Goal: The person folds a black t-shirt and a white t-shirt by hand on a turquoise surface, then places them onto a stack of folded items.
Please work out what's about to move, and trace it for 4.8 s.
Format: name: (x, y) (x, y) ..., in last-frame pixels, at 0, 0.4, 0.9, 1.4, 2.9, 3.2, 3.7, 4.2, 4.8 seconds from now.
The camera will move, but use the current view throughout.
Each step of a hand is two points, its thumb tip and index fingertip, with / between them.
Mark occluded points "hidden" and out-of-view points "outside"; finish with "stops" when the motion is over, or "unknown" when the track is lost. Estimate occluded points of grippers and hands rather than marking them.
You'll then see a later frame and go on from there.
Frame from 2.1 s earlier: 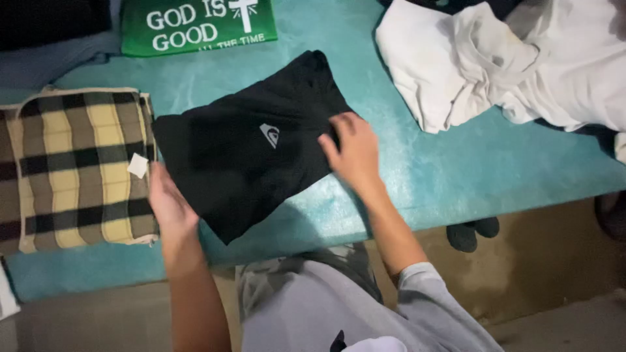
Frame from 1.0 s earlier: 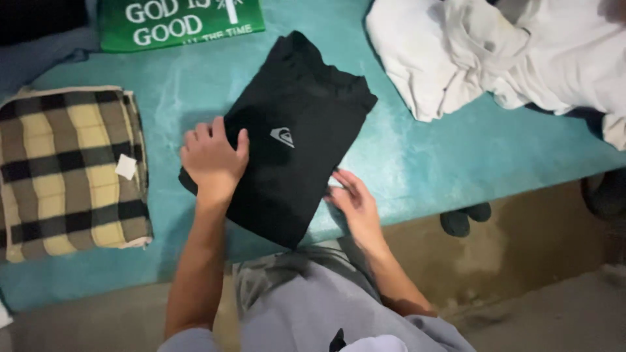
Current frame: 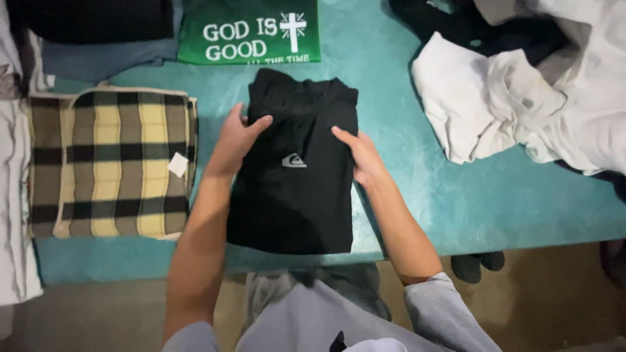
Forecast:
black t-shirt with white logo: (294, 163) (299, 169) (287, 122) (114, 119) (134, 159) stops
white t-shirt: (479, 98) (479, 98) (479, 98) (479, 98) (479, 98) (479, 98) (450, 95) (361, 117) (369, 133)
left hand: (268, 120)/(255, 106) (271, 140)/(266, 108) (249, 109)/(237, 67) (49, 153)/outside (412, 163)/(423, 148) (446, 171)/(463, 150) (430, 152)/(433, 114) (251, 108)/(247, 99) (344, 140)/(348, 113)
right hand: (336, 130)/(328, 128) (333, 144)/(333, 124) (327, 92)/(323, 74) (191, 102)/(176, 83) (431, 188)/(438, 176) (484, 179)/(496, 171) (443, 135)/(463, 123) (450, 173)/(445, 169) (441, 164)/(473, 145)

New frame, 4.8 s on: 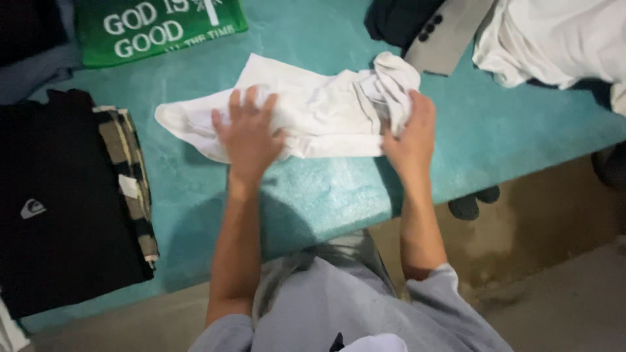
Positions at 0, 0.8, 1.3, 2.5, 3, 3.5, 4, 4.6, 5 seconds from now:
white t-shirt: (303, 112) (305, 120) (295, 122) (320, 145) (312, 144) (304, 143) (252, 172) (245, 128) (232, 136)
left hand: (279, 127)/(271, 98) (305, 127)/(296, 99) (257, 116)/(241, 89) (269, 214)/(265, 185) (224, 173)/(197, 145) (155, 170)/(147, 161) (3, 248)/(3, 241) (204, 169)/(184, 147) (162, 211)/(117, 209)
right hand: (386, 126)/(413, 98) (356, 145)/(374, 112) (401, 127)/(403, 111) (406, 197)/(411, 180) (455, 176)/(477, 156) (404, 107)/(419, 78) (381, 73)/(383, 70) (290, 86)/(289, 56) (312, 83)/(314, 53)

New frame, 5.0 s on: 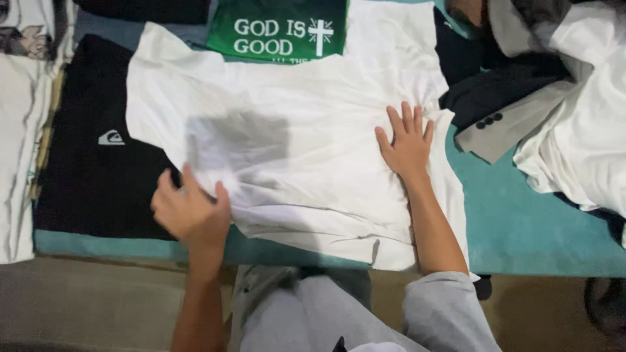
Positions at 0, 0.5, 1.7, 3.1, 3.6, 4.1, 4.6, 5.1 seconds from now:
white t-shirt: (303, 147) (304, 147) (289, 159) (299, 165) (305, 165) (314, 168) (306, 158) (291, 165)
left hand: (217, 185)/(187, 166) (209, 212)/(200, 206) (125, 253)/(116, 254) (293, 123)/(289, 97) (300, 113)/(295, 86) (282, 101)/(282, 85) (219, 219)/(191, 215) (194, 266)/(185, 255)
right hand: (379, 131)/(390, 109) (381, 127)/(393, 106) (388, 129)/(402, 107) (401, 127)/(417, 114) (399, 81)/(419, 60) (426, 213)/(451, 190) (442, 262)/(462, 260) (443, 282)/(445, 259)

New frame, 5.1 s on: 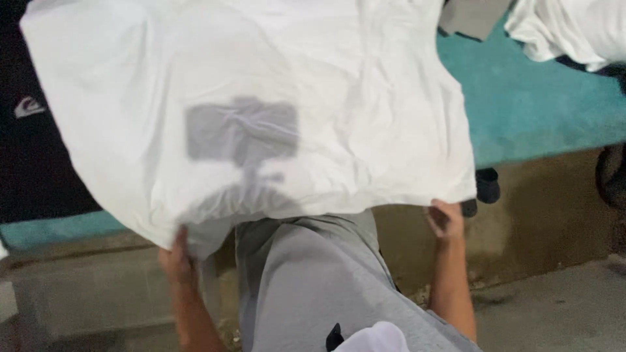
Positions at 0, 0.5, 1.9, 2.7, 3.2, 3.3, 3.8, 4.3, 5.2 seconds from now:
white t-shirt: (259, 108) (286, 110) (274, 107) (272, 110) (249, 75) (241, 76) (264, 74) stops
left hand: (184, 230)/(176, 221) (148, 245)/(126, 220) (135, 229)/(142, 211) (132, 236)/(91, 233) (75, 141)/(58, 130) (87, 155)/(64, 144) (94, 140)/(69, 131) (54, 130)/(52, 134) (77, 169)/(94, 173)
right hand: (440, 200)/(442, 177) (478, 186)/(464, 162) (470, 179)/(476, 179) (502, 222)/(542, 172) (457, 61)/(471, 40) (442, 84)/(462, 63) (447, 101)/(458, 95) (499, 97)/(498, 101) (485, 100)/(476, 107)

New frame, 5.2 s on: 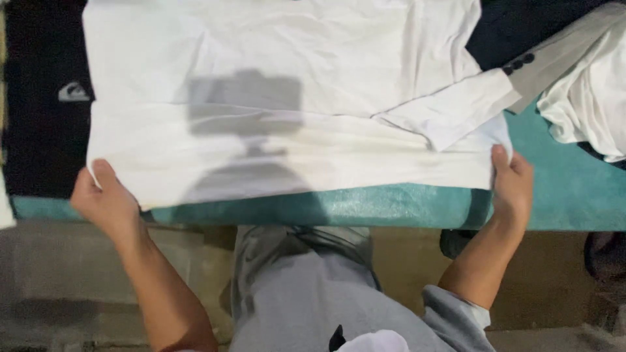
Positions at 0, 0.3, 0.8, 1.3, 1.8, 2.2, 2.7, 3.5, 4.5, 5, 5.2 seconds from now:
white t-shirt: (293, 103) (291, 103) (292, 103) (294, 119) (295, 133) (305, 143) (301, 139) (309, 143) (315, 133) (313, 125) (302, 122)
left hand: (101, 164)/(116, 169) (106, 161)/(116, 167) (121, 158)/(125, 168) (209, 157)/(188, 145) (412, 230)/(426, 218) (419, 190)/(443, 158) (442, 156)/(447, 133) (417, 99)/(419, 73) outside outside (94, 56)/(96, 45)
right hand: (499, 150)/(488, 154) (492, 153)/(488, 164) (485, 159)/(484, 164) (488, 171)/(511, 170) (499, 141)/(517, 146) (466, 187)/(497, 185) (463, 203)/(493, 204) (487, 231)/(496, 231) outside outside (527, 117)/(504, 124)

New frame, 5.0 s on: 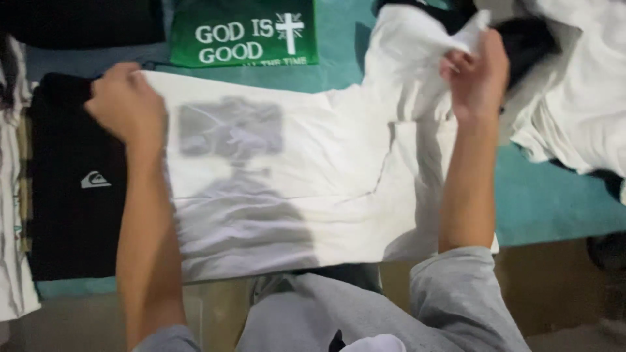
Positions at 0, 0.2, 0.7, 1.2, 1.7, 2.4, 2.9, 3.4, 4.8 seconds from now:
white t-shirt: (318, 171) (309, 170) (317, 182) (315, 195) (310, 209) (317, 212) (305, 206) (313, 202) (322, 196)
left hand: (135, 78)/(137, 70) (122, 136)/(123, 126) (160, 151)/(160, 137) (144, 156)/(125, 142) (420, 193)/(434, 167) (422, 193)/(425, 187) (353, 159)/(356, 151) (129, 156)/(107, 144) (140, 168)/(138, 165)
right hand: (493, 36)/(472, 43) (511, 143)/(492, 150) (424, 182)/(445, 160) (446, 230)/(461, 221) (457, 178)/(462, 173) (432, 215)/(442, 208) (468, 168)/(475, 164) (456, 159)/(463, 165) (461, 182)/(472, 180)

